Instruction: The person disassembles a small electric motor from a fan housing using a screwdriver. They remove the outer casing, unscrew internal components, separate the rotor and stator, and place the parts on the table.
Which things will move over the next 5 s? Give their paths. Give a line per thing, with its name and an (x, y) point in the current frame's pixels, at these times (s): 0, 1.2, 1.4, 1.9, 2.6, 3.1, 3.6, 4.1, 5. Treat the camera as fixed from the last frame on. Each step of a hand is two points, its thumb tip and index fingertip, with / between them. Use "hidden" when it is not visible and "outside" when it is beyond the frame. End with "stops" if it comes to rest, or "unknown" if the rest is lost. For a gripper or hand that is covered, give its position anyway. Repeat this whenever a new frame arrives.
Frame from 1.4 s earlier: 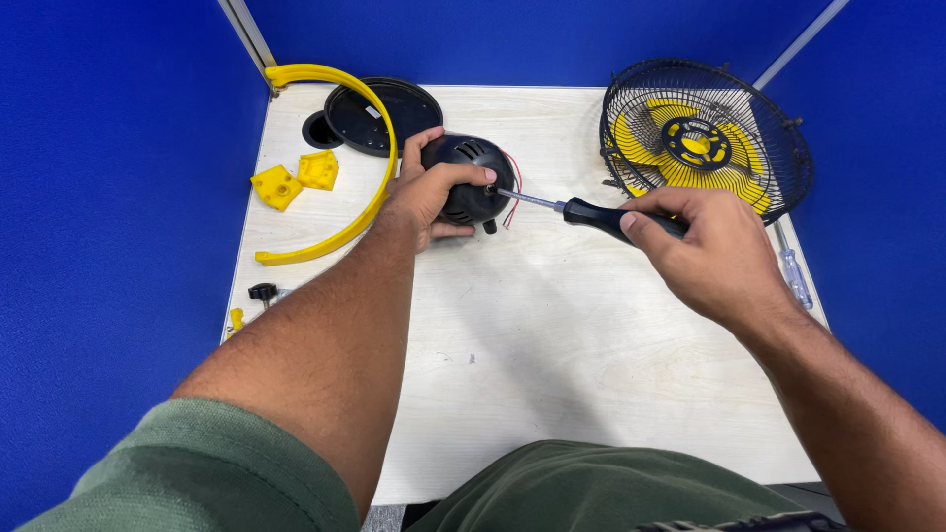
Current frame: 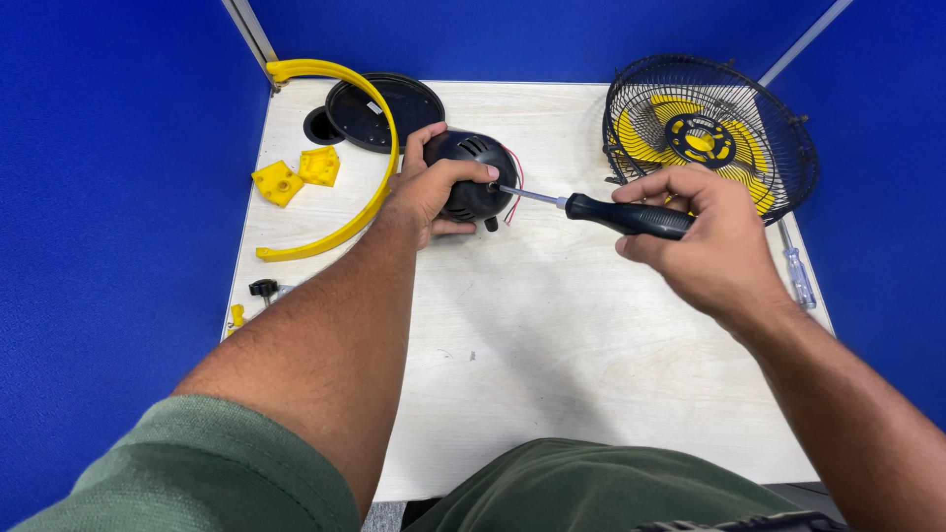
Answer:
black-handled screwdriver: (594, 210) (592, 209) (589, 209) (588, 210) (655, 238) (569, 240) hidden hidden hidden
black plastic motor housing: (470, 176) (470, 178) (469, 178) (468, 177) (472, 171) (481, 182) (488, 189) (491, 202) (497, 206)
left hand: (494, 177)/(440, 126) (495, 179)/(439, 126) (495, 179)/(439, 127) (496, 179)/(437, 126) (500, 171)/(413, 123) (521, 192)/(432, 137) (477, 159)/(425, 166) (436, 167)/(433, 175) (481, 151)/(441, 190)
right hand: (620, 244)/(619, 203) (615, 239)/(613, 202) (630, 244)/(640, 233) (642, 255)/(633, 226) (667, 277)/(679, 245) (580, 281)/(582, 246) (510, 217)/(536, 189) (507, 248)/(545, 183) (551, 218)/(548, 228)

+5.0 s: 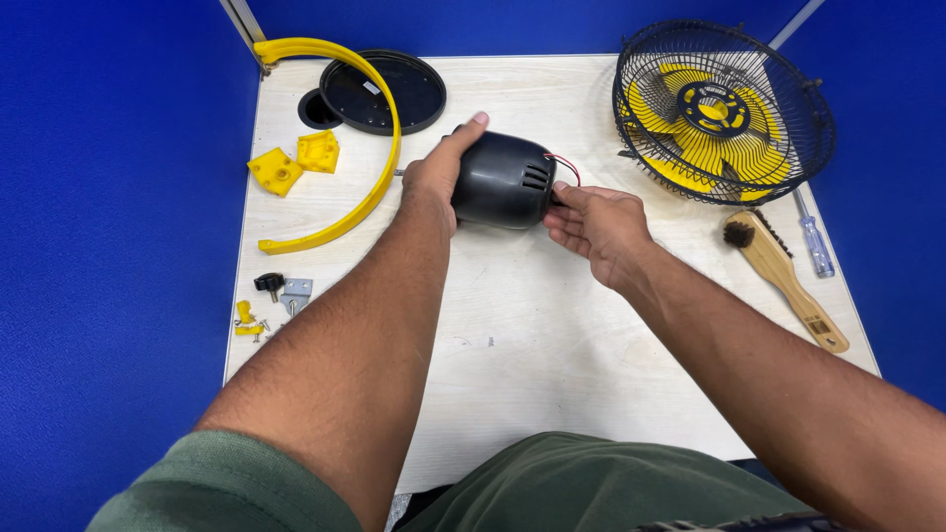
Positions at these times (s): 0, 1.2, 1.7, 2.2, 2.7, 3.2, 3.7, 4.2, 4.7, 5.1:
black plastic motor housing: (500, 180) (500, 180) (500, 180) (501, 178) (501, 183) (543, 171) (544, 178) (549, 184) (546, 214) (558, 218)
metal electric motor with wires: hidden hidden hidden hidden (459, 149) (543, 112) (505, 118) (397, 132) (400, 186) (407, 198)
left hand: (481, 124)/(441, 167) (476, 131)/(443, 168) (478, 130)/(445, 166) (477, 128)/(444, 169) (445, 118)/(441, 142) (512, 30)/(521, 67) (457, 37)/(471, 72) (307, 136)/(334, 138) (342, 142)/(361, 167) (371, 170)/(362, 202)
right hand: (557, 190)/(554, 200) (556, 190)/(554, 194) (555, 191)/(548, 199) (554, 195)/(554, 198) (566, 216)/(542, 214) (607, 165)/(526, 185) (604, 158)/(543, 184) (605, 160)/(564, 179) (590, 186)/(569, 197) (605, 192)/(599, 211)

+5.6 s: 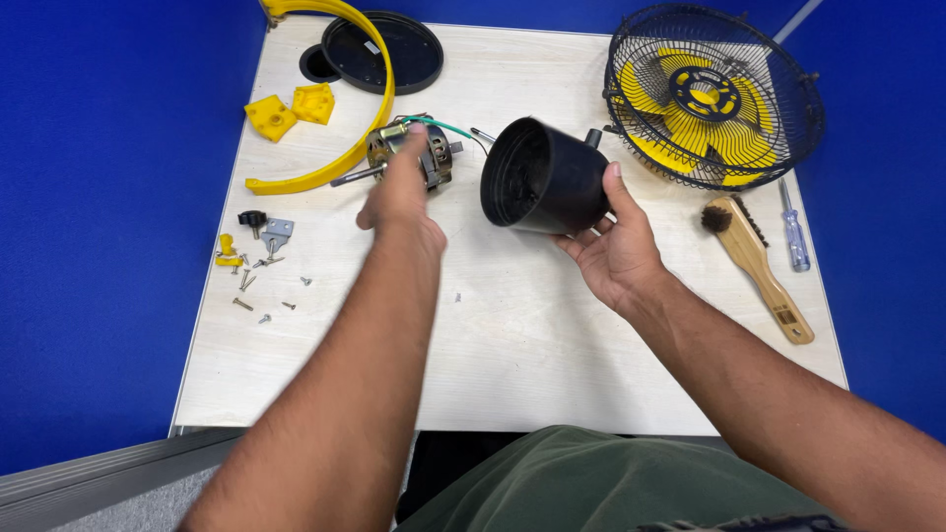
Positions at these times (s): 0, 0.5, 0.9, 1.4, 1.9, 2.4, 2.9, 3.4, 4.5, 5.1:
black plastic motor housing: (544, 177) (572, 152) (574, 152) (536, 153) (506, 194) (526, 203) (526, 203) (518, 200) (527, 26) (531, 34)
metal electric motor with wires: (411, 154) (384, 164) (384, 164) (384, 164) (384, 164) (384, 164) (384, 164) (384, 164) (384, 134) (394, 125)
small silver screw: hidden hidden hidden hidden (552, 179) (372, 286) hidden hidden hidden hidden
left hand: (424, 126)/(383, 208) (592, 220)/(510, 100) (594, 211)/(515, 101) (562, 194)/(463, 123) (481, 179)/(428, 207) (356, 259)/(362, 245) (265, 312)/(273, 312) (255, 292)/(269, 304) (419, 167)/(368, 92) (435, 157)/(370, 91)
right hand: (618, 168)/(587, 187) (598, 188)/(553, 188) (584, 217)/(569, 211) (588, 210)/(573, 211) (563, 184)/(559, 182) (373, 258)/(369, 256) (358, 264)/(344, 253) (535, 243)/(531, 155) (538, 89)/(557, 6) (539, 92)/(550, 54)

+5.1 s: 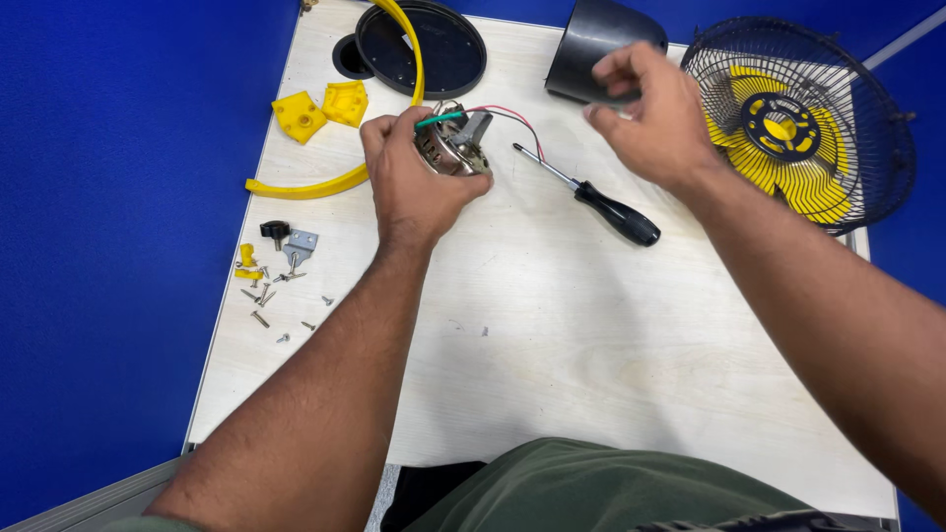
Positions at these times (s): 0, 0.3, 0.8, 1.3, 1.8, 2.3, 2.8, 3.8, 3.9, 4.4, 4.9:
black-handled screwdriver: (591, 197) (591, 197) (591, 197) (591, 197) (578, 195) (604, 251) (601, 274) (587, 267) (585, 266) (582, 243) (577, 237)
metal electric motor with wires: (449, 148) (474, 158) (509, 183) (517, 190) (457, 193) (469, 180) (466, 181) (460, 176) stops
left hand: (487, 182)/(428, 113) (522, 182)/(453, 109) (465, 141)/(470, 145) (507, 128)/(520, 168) (486, 192)/(444, 147) (496, 200)/(468, 135) (488, 204)/(462, 134) (475, 192)/(443, 130) stops
right hand: (598, 122)/(611, 84) (551, 198)/(563, 133) (496, 229)/(517, 138) (493, 214)/(535, 152) (591, 240)/(611, 184) (640, 260)/(621, 248) (592, 267)/(584, 246) (586, 261)/(577, 240) (581, 264)/(574, 241) (605, 225)/(590, 242) (594, 253)/(604, 212)

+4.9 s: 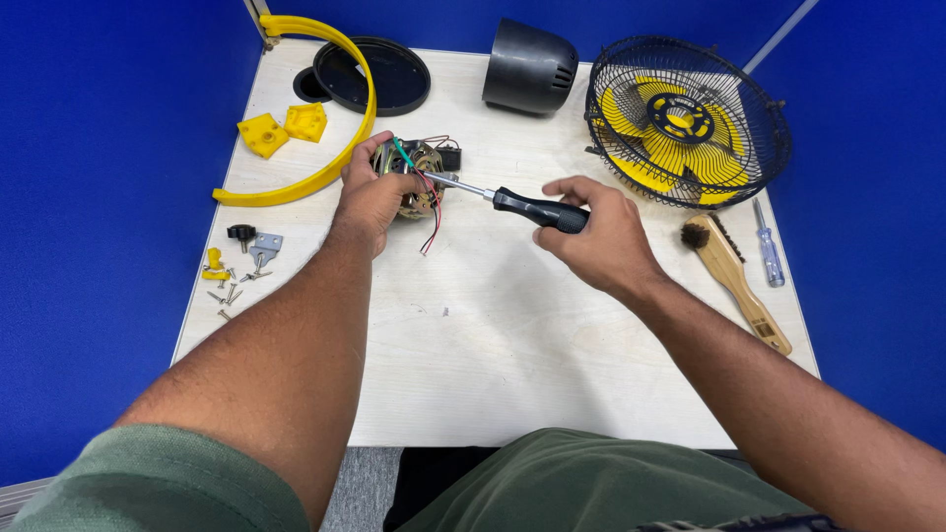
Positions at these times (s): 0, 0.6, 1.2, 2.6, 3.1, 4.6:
black-handled screwdriver: (508, 199) (511, 186) (517, 186) (523, 177) (519, 194) (470, 175)
left hand: (426, 192)/(390, 137) (410, 168)/(395, 144) (415, 163)/(401, 147) (425, 168)/(398, 148) (424, 169)/(399, 148) (416, 162)/(397, 145)
right hand: (543, 239)/(550, 201) (563, 193)/(564, 207) (567, 182)/(579, 210) (558, 209)/(556, 164) (544, 227)/(540, 203) (427, 185)/(434, 175)

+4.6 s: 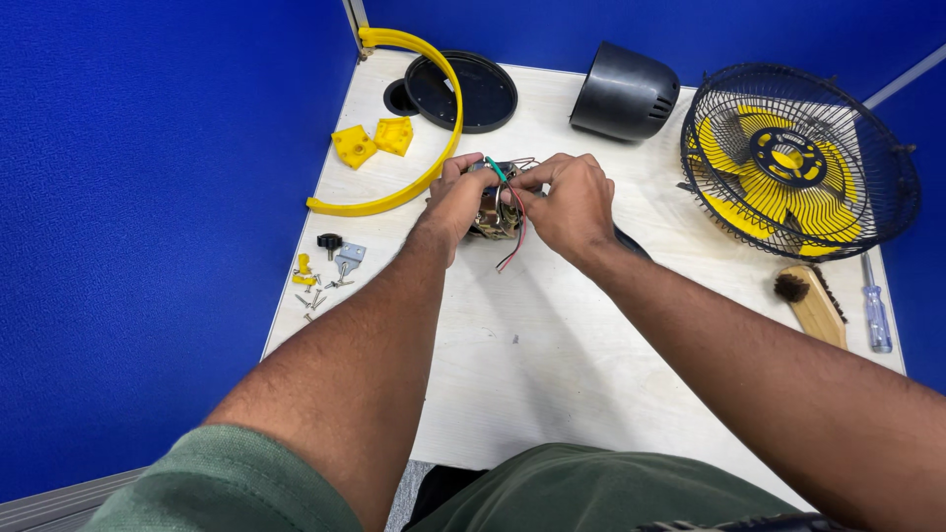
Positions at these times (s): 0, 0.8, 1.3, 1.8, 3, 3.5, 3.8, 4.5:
left hand: (499, 176)/(479, 158) (495, 178)/(477, 162) (498, 178)/(476, 164) (495, 179)/(477, 163) (542, 180)/(534, 170) (378, 263)/(368, 259) (352, 289)/(334, 275) (532, 199)/(490, 155)
right hand: (508, 199)/(515, 190) (511, 198)/(515, 196) (511, 195)/(514, 196) (510, 196)/(519, 203) (544, 166)/(546, 167) (556, 197)/(551, 210) (545, 248)/(561, 218) (551, 270)/(530, 226)

